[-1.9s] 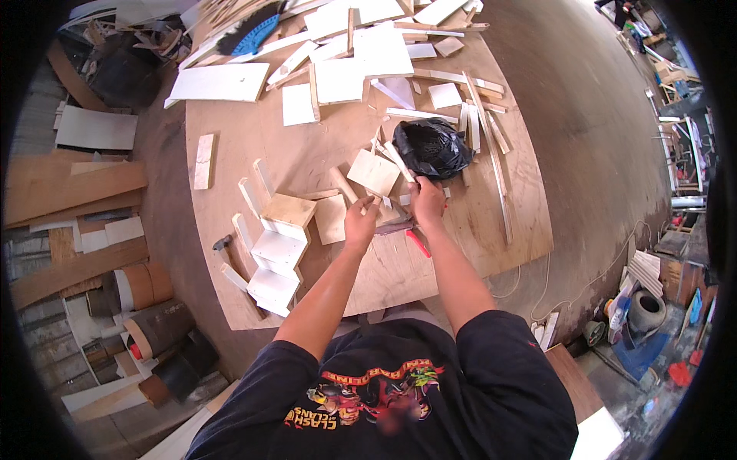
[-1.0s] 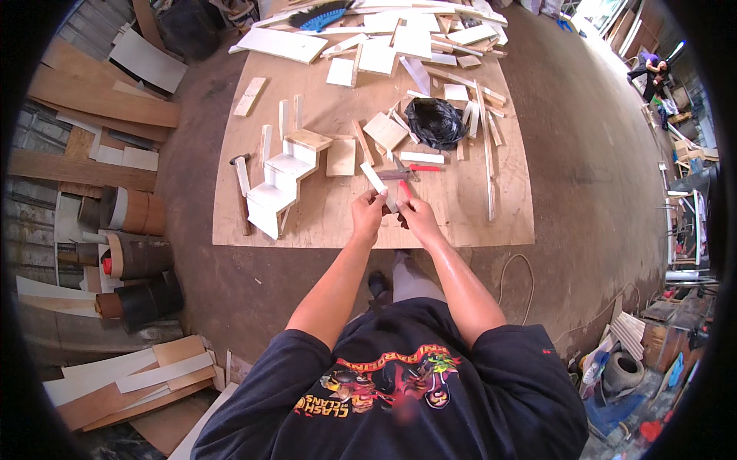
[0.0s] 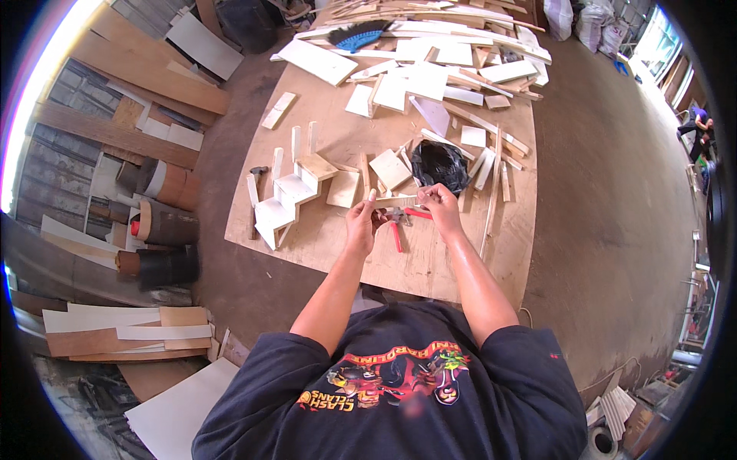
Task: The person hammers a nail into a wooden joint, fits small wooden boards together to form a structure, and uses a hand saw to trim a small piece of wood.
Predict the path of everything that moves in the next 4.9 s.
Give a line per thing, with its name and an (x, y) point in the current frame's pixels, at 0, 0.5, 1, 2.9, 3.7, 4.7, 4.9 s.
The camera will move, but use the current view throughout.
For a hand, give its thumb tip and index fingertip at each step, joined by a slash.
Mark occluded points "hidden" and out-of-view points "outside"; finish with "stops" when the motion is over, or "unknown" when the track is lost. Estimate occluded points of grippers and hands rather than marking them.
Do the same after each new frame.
short white-faced wooden strip: (397, 201) (342, 180) (311, 159) (304, 137) (305, 137) (305, 135) (298, 133)
left hand: (373, 196)/(381, 205) (343, 173)/(345, 171) (309, 148)/(311, 150) (299, 142)/(295, 136) (301, 142)/(296, 135) (301, 141)/(296, 135) (292, 139)/(290, 134)
right hand: (418, 193)/(422, 197) (333, 202)/(347, 195) (313, 155)/(320, 151) (322, 128)/(320, 129) (321, 128)/(320, 130) (325, 178)/(338, 184) (319, 177)/(332, 184)

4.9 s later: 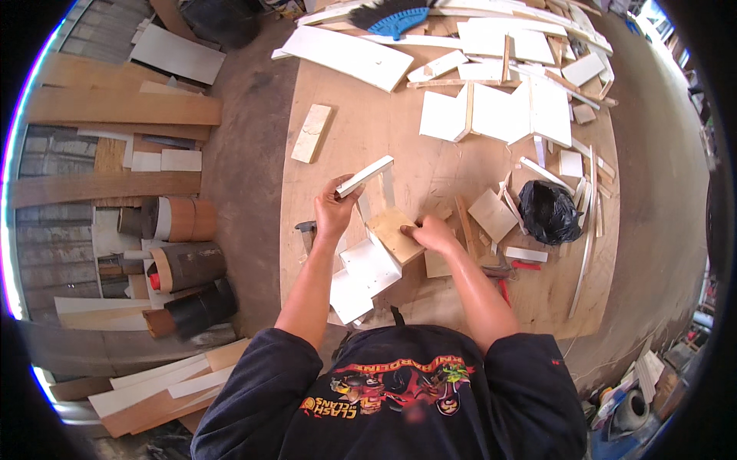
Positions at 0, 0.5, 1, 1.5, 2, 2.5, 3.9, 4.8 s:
short white-faced wooden strip: (365, 176) (343, 192) (372, 220) (380, 241) (366, 232) (361, 229) (382, 227) (394, 232)
stair-shaped wooden structure with posts: (371, 255) (358, 275) (382, 302) (382, 319) (368, 324) (360, 328) (368, 335) (376, 338)
left hand: (359, 188)/(351, 178) (336, 209)/(331, 192) (358, 241)/(357, 216) (365, 260)/(365, 235) (348, 256)/(351, 222) (341, 248)/(342, 221) (363, 242)/(363, 222) (373, 243)/(374, 227)
right hand: (401, 230)/(415, 230) (396, 261)/(401, 265) (429, 297)/(434, 296) (434, 302)/(437, 301) (425, 304)/(429, 301) (420, 306)/(426, 304) (434, 298)/(438, 299) (443, 296)/(444, 291)

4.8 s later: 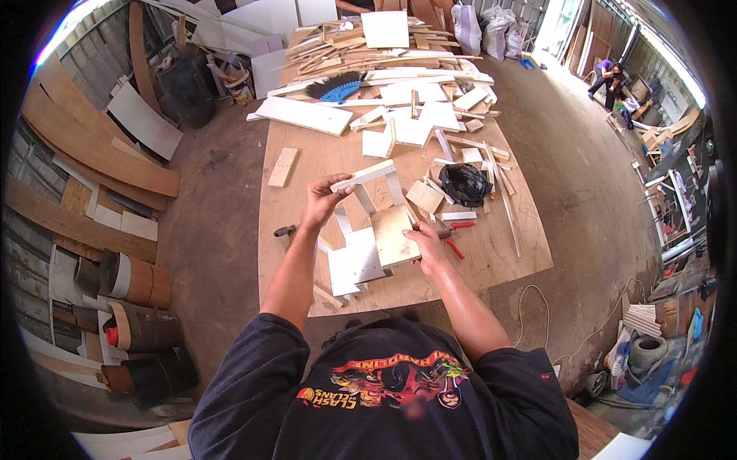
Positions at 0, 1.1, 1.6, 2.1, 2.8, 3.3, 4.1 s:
short white-faced wooden strip: (363, 176) (375, 175) (381, 174) (394, 179) (397, 199) (402, 209) (427, 214)
stair-shaped wooden structure with posts: (367, 245) (374, 244) (380, 241) (392, 240) (391, 255) stops
left hand: (350, 187)/(349, 176) (361, 186)/(361, 175) (369, 185)/(369, 175) (384, 189)/(383, 179) (391, 206)/(381, 195) (398, 215)/(388, 210) (425, 221)/(420, 210)
right hand: (405, 232)/(405, 231) (410, 231)/(410, 231) (415, 230)/(413, 229) (419, 233)/(418, 234) (421, 249)/(422, 249) (419, 248)/(427, 238) (444, 212)/(439, 202)

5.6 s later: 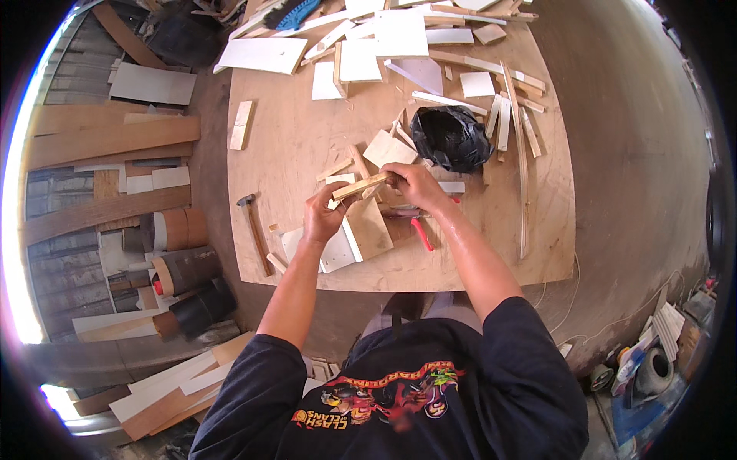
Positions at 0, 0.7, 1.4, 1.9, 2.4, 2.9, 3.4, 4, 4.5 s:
short white-faced wooden strip: (359, 186) (363, 176) (362, 172) (360, 172) (360, 173) (363, 173) (362, 173) (344, 174) (343, 220)
left hand: (354, 197)/(347, 185) (352, 189)/(350, 177) (348, 186)/(347, 171) (345, 184)/(345, 171) (347, 187)/(347, 173) (344, 195)/(347, 173) (343, 194)/(348, 172) (332, 180)/(339, 161) (337, 223)/(350, 200)
right hand: (396, 180)/(384, 171) (394, 177)/(391, 154) (386, 178)/(390, 163) (383, 176)/(387, 164) (382, 180)/(389, 165) (383, 181)/(389, 165) (383, 181)/(391, 164) (368, 197)/(375, 173) (354, 239)/(352, 222)

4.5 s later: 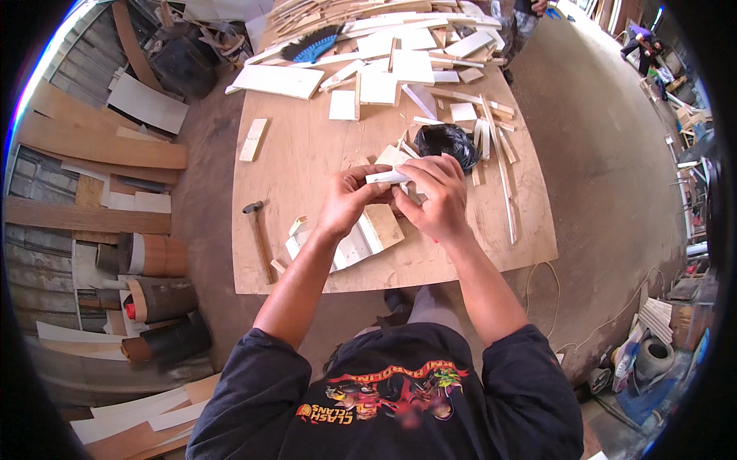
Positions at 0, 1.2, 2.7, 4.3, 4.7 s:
short white-faced wooden strip: (389, 177) (448, 204) (532, 164) (525, 165) (531, 169)
hand saw with green handle: hidden (479, 100) (479, 100) (558, 143) (565, 174)
left hand: (382, 182)/(388, 170) (448, 221)/(448, 200) (531, 164)/(535, 170) (525, 164)/(521, 164) (529, 169)/(527, 167)
right hand: (401, 188)/(403, 170) (458, 209)/(456, 205) (544, 169)/(541, 168) (572, 184)/(572, 192) (573, 213)/(572, 219)

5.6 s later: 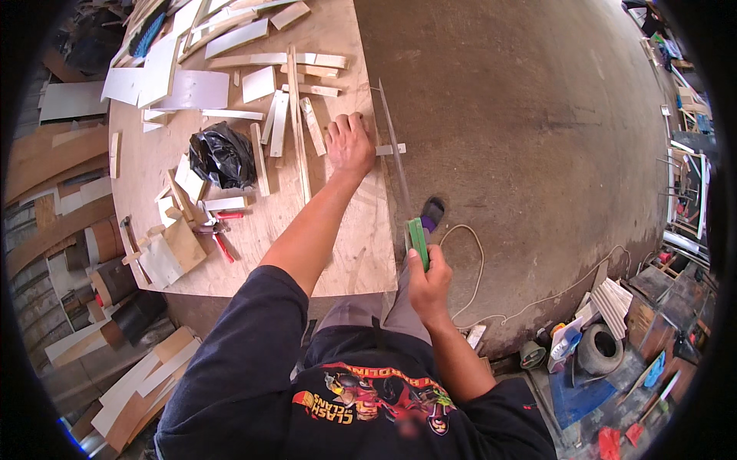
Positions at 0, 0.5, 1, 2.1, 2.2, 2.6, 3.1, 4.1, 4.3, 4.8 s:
hand saw with green handle: (405, 195) (397, 190) (386, 187) (388, 179) (387, 173) (385, 166) (385, 158) (395, 193) (396, 179) (395, 177)
right hand: (411, 252)/(419, 257) (406, 260)/(418, 244) (395, 258)/(408, 243) (398, 248)/(407, 234) (396, 245)/(406, 232) (394, 239)/(403, 227) (395, 233)/(403, 222) (399, 258)/(407, 244) (398, 248)/(406, 236) (398, 249)/(407, 236)

